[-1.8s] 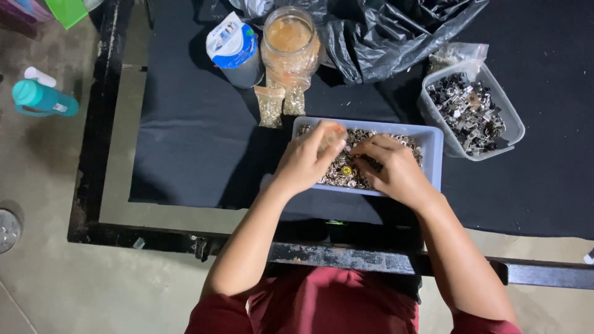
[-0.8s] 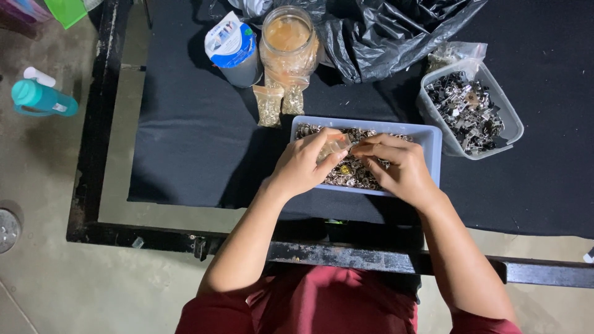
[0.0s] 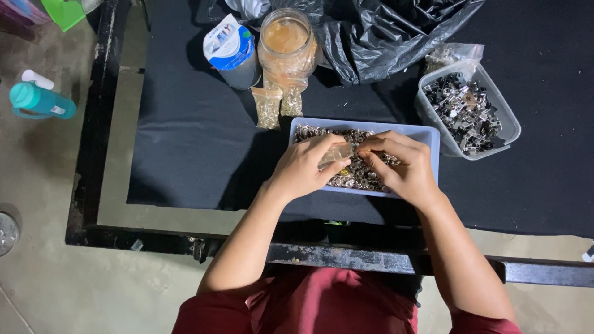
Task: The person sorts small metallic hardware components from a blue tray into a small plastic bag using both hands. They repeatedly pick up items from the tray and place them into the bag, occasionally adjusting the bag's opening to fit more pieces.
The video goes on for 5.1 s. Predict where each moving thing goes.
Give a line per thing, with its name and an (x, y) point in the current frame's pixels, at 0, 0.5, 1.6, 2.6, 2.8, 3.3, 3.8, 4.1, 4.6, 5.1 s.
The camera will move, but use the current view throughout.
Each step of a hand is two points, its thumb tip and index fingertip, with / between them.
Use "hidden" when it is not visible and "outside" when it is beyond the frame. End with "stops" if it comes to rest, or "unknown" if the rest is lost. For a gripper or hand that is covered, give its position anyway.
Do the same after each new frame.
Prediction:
small clear plastic zip bag: (337, 154) (335, 153) (337, 154) (329, 141) (330, 142) (330, 143) (331, 145) (333, 147) (334, 149) (337, 154)
left hand: (346, 161)/(346, 144) (345, 161)/(346, 144) (345, 159)/(345, 144) (338, 147)/(337, 129) (338, 148)/(338, 130) (340, 149)/(338, 131) (343, 151)/(342, 132) (344, 153)/(343, 135) (342, 153)/(344, 136) (346, 160)/(350, 142)
right hand: (359, 153)/(357, 153) (359, 154)/(354, 142) (360, 154)/(359, 148) (350, 163)/(347, 156) (352, 165)/(346, 159) (352, 164)/(349, 158) (356, 157)/(354, 153) (359, 153)/(360, 142) (359, 154)/(359, 147) (367, 146)/(363, 140)

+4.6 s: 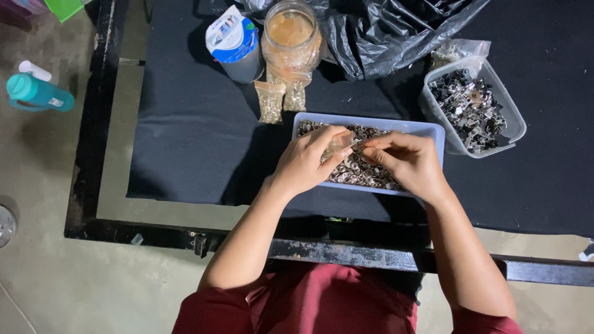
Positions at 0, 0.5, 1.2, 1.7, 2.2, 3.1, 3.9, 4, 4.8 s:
small clear plastic zip bag: (339, 145) (342, 150) (347, 156) (347, 153) (348, 151) (345, 153) (345, 141) stops
left hand: (347, 149)/(349, 132) (351, 156)/(355, 138) (356, 164)/(359, 147) (354, 161)/(360, 138) (354, 159)/(359, 136) (357, 159)/(351, 143) (348, 147)/(350, 129) stops
right hand: (364, 150)/(365, 143) (372, 143)/(368, 136) (364, 157)/(368, 147) (379, 148)/(365, 142) (398, 146)/(380, 140) (362, 153)/(360, 145) (355, 163)/(359, 144) (358, 165)/(358, 154) (364, 150)/(366, 144)

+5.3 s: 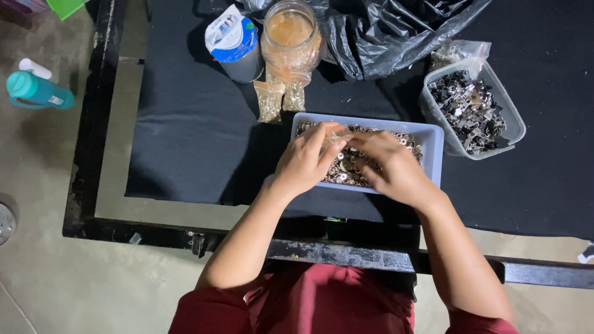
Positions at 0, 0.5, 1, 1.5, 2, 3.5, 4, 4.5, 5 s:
small clear plastic zip bag: (335, 138) (335, 140) (334, 155) (335, 164) (339, 157) (437, 134) (438, 131) (404, 149) (394, 156)
left hand: (341, 142)/(343, 129) (344, 143)/(343, 130) (350, 157)/(345, 143) (351, 160)/(357, 157) (351, 163)/(353, 142) (412, 188)/(407, 165) (401, 174)/(390, 168) (368, 150)/(371, 147) (370, 158)/(363, 156)
right hand: (358, 164)/(348, 152) (356, 162)/(349, 153) (363, 149)/(362, 143) (356, 161)/(357, 156) (363, 153)/(366, 148) (431, 137)/(435, 125) (424, 135)/(430, 122) (392, 165)/(397, 144) (383, 163)/(382, 150)

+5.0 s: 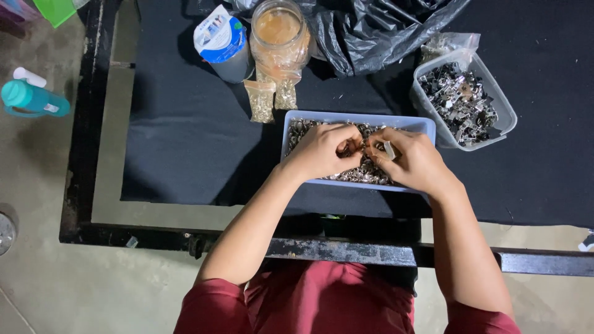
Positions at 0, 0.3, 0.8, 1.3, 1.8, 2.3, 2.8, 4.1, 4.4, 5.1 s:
small clear plastic zip bag: (386, 149) (385, 147) (389, 142) (377, 154) (387, 144) (377, 150) (414, 127) (411, 128) (406, 129) (377, 155)
left hand: (361, 153)/(355, 151) (360, 153)/(356, 145) (341, 133)/(356, 130) (354, 143)/(359, 143) (362, 140)/(360, 143) (370, 145)/(373, 144) (362, 129)/(364, 124) (361, 150)/(370, 139) (327, 166)/(329, 141) (345, 159)/(354, 141)
right hand: (376, 157)/(373, 144) (370, 157)/(377, 146) (374, 152)/(375, 134) (366, 159)/(367, 145) (368, 153)/(371, 135) (362, 159)/(371, 141) (392, 121)/(401, 121) (389, 123)/(399, 127) (385, 125)/(395, 128) (363, 165)/(365, 146)

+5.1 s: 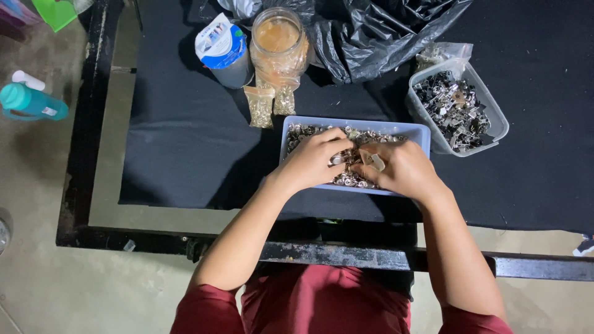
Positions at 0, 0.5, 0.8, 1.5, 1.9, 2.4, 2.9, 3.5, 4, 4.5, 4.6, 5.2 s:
small clear plastic zip bag: (373, 161) (380, 154) (370, 164) (367, 158) (413, 131) (413, 131) (405, 138) (371, 166) (415, 123) (418, 119) (415, 121) (388, 146)
left hand: (342, 164)/(351, 147) (338, 154)/(346, 147) (344, 157)/(344, 153) (343, 157)/(346, 157) (366, 168)/(366, 157) (379, 168)/(369, 157) (358, 153)/(364, 149) (341, 127)/(344, 130) (348, 140)/(347, 138) (350, 149)/(351, 141) (352, 150)/(355, 142) (360, 149)/(368, 145)
right hand: (360, 170)/(362, 151) (366, 158)/(366, 142) (361, 168)/(356, 156) (359, 164)/(357, 152) (386, 123)/(394, 135) (390, 120)/(397, 136) (377, 137)/(386, 133) (355, 167)/(355, 163) (409, 129)/(419, 114) (405, 122)/(407, 109) (400, 127)/(401, 114) (363, 149)/(374, 152)

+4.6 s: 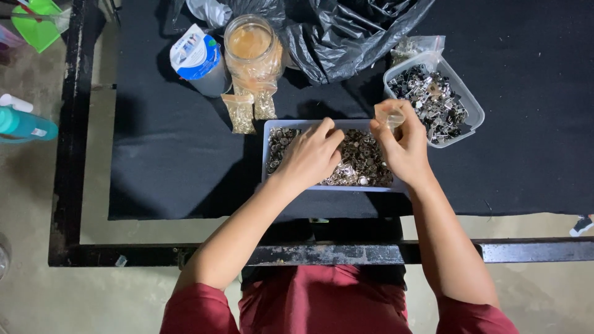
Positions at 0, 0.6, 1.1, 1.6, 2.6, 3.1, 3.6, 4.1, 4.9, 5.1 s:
small clear plastic zip bag: (391, 117) (365, 144) (363, 148) (361, 152) (357, 139) (342, 141) (339, 145) (333, 148) (332, 148) (337, 145)
left hand: (334, 149)/(337, 142) (337, 149)/(344, 144) (338, 154)/(346, 153) (330, 147)/(335, 148) (334, 141)/(331, 126) (340, 159)/(340, 137) (338, 157)/(335, 149) (330, 141)/(337, 141) (329, 137)/(340, 135) (336, 146)/(341, 140)
right hand: (377, 124)/(377, 111) (341, 148)/(352, 151) (341, 156)/(354, 162) (345, 163)/(343, 153) (348, 146)/(351, 127) (351, 141)/(359, 122) (349, 144)/(354, 148) (342, 153)/(343, 144) (342, 152)/(341, 147) (349, 148)/(348, 146)

